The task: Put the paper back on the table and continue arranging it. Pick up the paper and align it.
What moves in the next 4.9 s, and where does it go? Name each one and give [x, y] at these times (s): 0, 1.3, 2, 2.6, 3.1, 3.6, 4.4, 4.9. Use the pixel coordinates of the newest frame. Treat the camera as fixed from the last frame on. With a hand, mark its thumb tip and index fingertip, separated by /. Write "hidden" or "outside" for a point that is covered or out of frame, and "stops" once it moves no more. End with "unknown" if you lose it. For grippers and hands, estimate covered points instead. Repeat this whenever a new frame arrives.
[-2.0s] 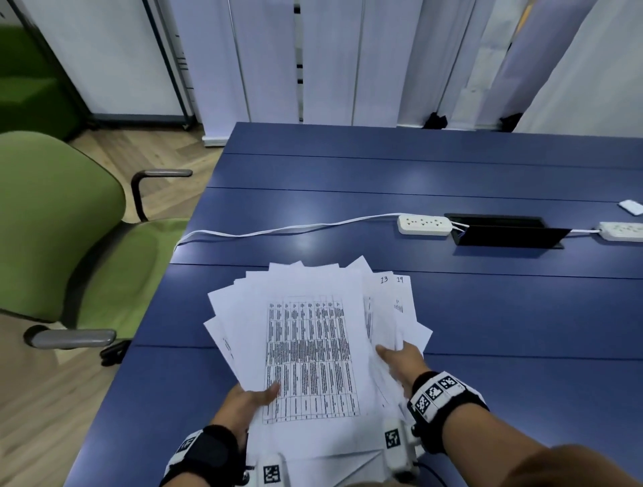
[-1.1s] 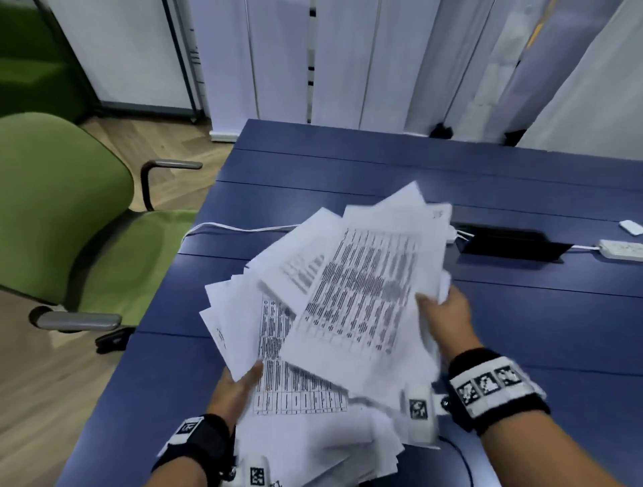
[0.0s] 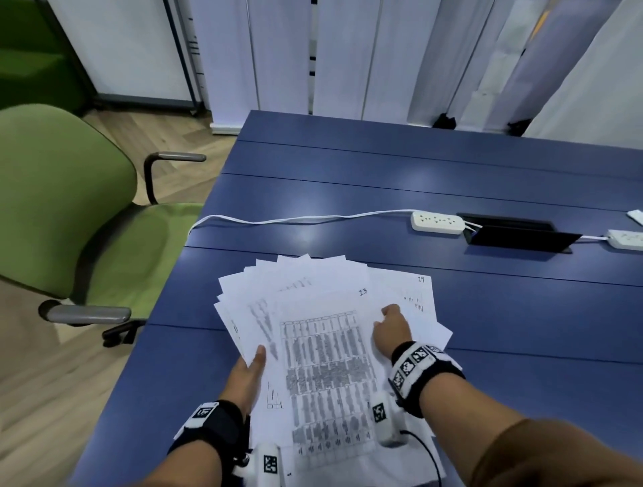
stack of printed papers: [323, 367] [307, 353] [304, 359] [325, 353] [368, 308] [425, 252] [453, 271] [461, 267]
left hand: [266, 340]/[260, 336] [279, 358]/[255, 356] [281, 359]/[251, 351] [286, 331]/[276, 329] [332, 333]/[322, 311] [385, 286]/[372, 291] [417, 295]/[403, 255] [425, 281]/[406, 238]
right hand: [380, 324]/[383, 314] [439, 322]/[478, 335] [480, 257]/[481, 254] [364, 356]/[396, 338] [403, 339]/[403, 324] [467, 287]/[471, 282] [491, 301]/[487, 272] [503, 298]/[513, 260]

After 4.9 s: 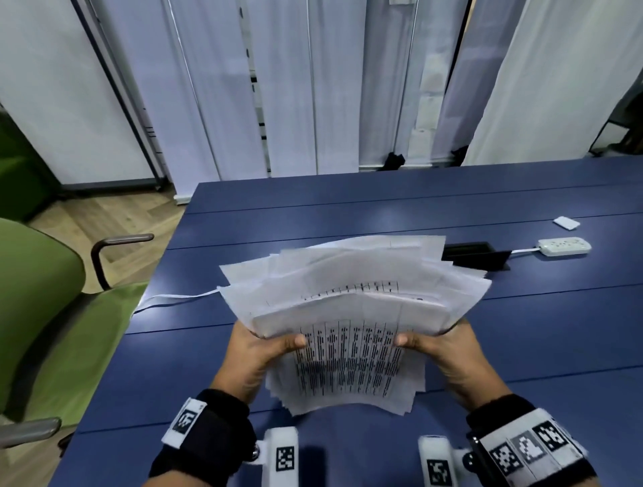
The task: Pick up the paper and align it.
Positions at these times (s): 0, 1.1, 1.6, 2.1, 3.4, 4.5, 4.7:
stack of printed papers: [352, 323] [344, 310] [341, 308] [344, 313] [348, 324] [340, 315] [340, 316]
left hand: [310, 348]/[301, 302] [322, 322]/[295, 278] [316, 308]/[287, 266] [288, 270]/[280, 249] [297, 265]/[285, 257] [295, 279]/[278, 259] [286, 264]/[281, 256]
right hand: [396, 347]/[402, 306] [376, 321]/[412, 263] [367, 298]/[422, 228] [373, 289]/[428, 241] [382, 307]/[427, 252] [369, 304]/[434, 246] [369, 299]/[387, 261]

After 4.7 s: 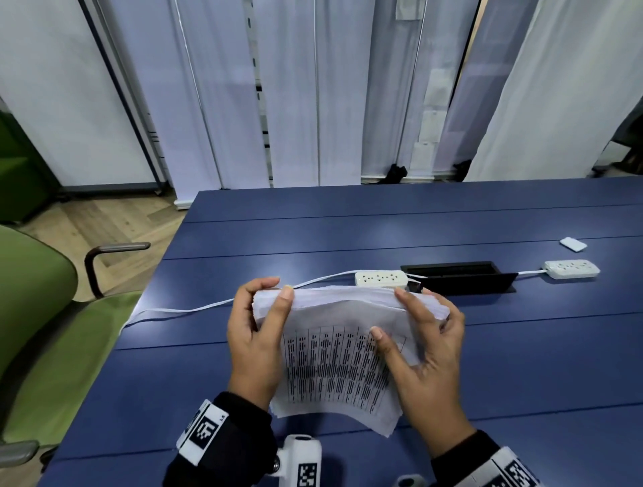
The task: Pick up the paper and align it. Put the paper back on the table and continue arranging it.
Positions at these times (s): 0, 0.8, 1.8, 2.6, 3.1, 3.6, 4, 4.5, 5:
stack of printed papers: [342, 353] [343, 361] [350, 354] [354, 353] [356, 348] [358, 338] [359, 344] [358, 342] [359, 348]
left hand: [284, 294]/[279, 283] [276, 290]/[275, 293] [280, 288]/[280, 290] [282, 306]/[291, 288] [325, 345]/[307, 310] [325, 344]/[300, 306] [327, 347]/[301, 305] [323, 341]/[299, 306] [314, 363]/[315, 344]
right hand: [373, 334]/[394, 293] [386, 330]/[402, 296] [411, 318]/[412, 299] [385, 371]/[391, 334] [385, 349]/[410, 317] [408, 338]/[432, 305] [401, 342]/[447, 299] [434, 333]/[452, 317] [442, 328]/[450, 322]

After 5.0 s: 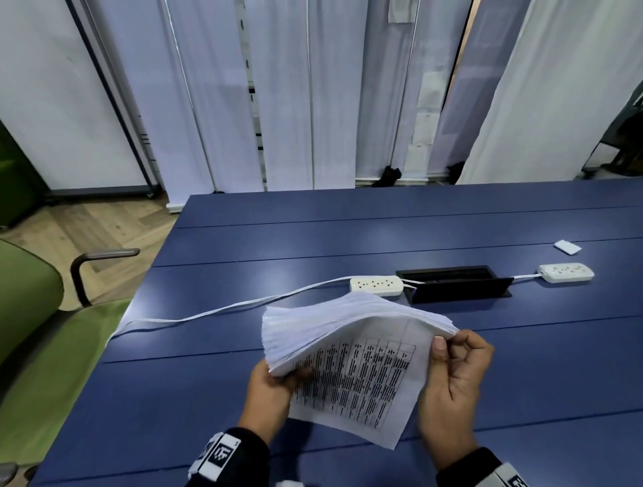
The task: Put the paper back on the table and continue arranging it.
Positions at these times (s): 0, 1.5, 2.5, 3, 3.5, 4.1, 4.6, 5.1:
stack of printed papers: [354, 363] [305, 438] [308, 462] [319, 470] [314, 476] [339, 370] [334, 360] [330, 373]
printed sheet numbered 21: hidden [329, 350] [411, 401] [403, 322] [331, 436] [346, 368] [335, 371] hidden
left hand: [308, 377]/[308, 358] [282, 466]/[273, 435] [282, 465]/[268, 443] [288, 472]/[255, 445] [248, 421]/[279, 436] [286, 389]/[284, 356] [309, 374]/[271, 326] [270, 313]/[266, 314]
right hand: [439, 343]/[448, 338] [361, 359]/[353, 361] [419, 449]/[461, 435] [433, 344]/[431, 327] [366, 430]/[368, 422] [365, 384]/[376, 356] [357, 365]/[405, 311] [370, 348]/[395, 305]

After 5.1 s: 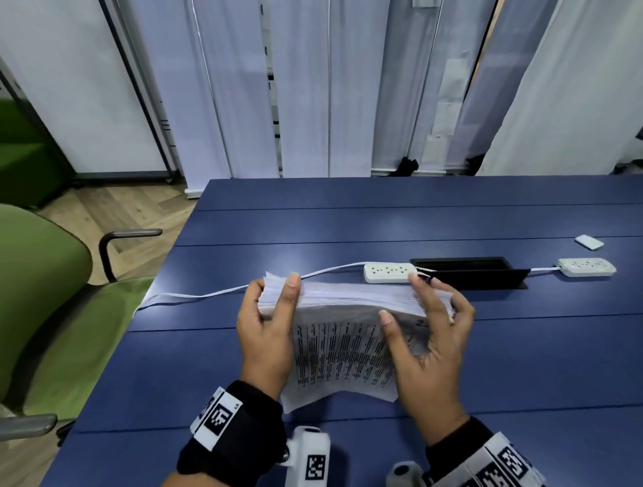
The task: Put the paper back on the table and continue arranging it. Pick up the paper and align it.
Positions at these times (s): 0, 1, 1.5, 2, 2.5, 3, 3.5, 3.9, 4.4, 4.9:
stack of printed papers: [348, 339] [353, 337] [352, 335] [353, 335] [347, 334] [378, 337] [351, 356] [348, 325] [341, 339] [341, 336]
left hand: [294, 281]/[289, 284] [295, 305]/[279, 283] [314, 332]/[296, 301] [328, 348]/[318, 328] [313, 335]/[304, 318] [345, 317]/[333, 256] [282, 327]/[291, 319] [286, 320]/[274, 306] [267, 307]/[264, 311] [266, 312]/[264, 313]
right hand: [387, 318]/[412, 280] [422, 320]/[449, 285] [400, 343]/[419, 307] [387, 347]/[413, 312] [393, 343]/[397, 320] [406, 322]/[380, 303] [440, 345]/[456, 328] [433, 324]/[446, 310] [406, 337]/[421, 305] [401, 345]/[425, 312]

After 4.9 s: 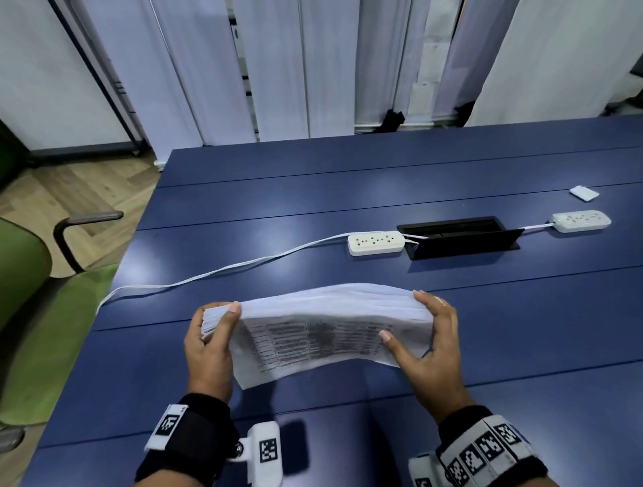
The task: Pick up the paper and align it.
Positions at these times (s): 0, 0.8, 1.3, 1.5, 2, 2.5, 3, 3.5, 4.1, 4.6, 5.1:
stack of printed papers: [320, 329] [325, 335] [322, 321] [320, 324] [321, 334] [323, 337] [321, 338] [310, 322] [331, 309] stops
left hand: [233, 308]/[230, 310] [268, 363]/[258, 337] [243, 334]/[239, 321] [242, 335]/[237, 320] [239, 316]/[226, 303] [233, 313]/[227, 316] [252, 340]/[240, 323] [255, 356]/[231, 338] [275, 322]/[263, 295] [285, 313]/[256, 284] [287, 311]/[271, 284]
right hand: [387, 334]/[413, 295] [400, 353]/[409, 329] [406, 323]/[413, 305] [400, 326]/[414, 303] [388, 338]/[401, 304] [397, 337]/[450, 286] [355, 327]/[346, 291] [345, 313]/[341, 301] [361, 315]/[383, 283] [367, 306]/[401, 269] [386, 286]/[451, 239]

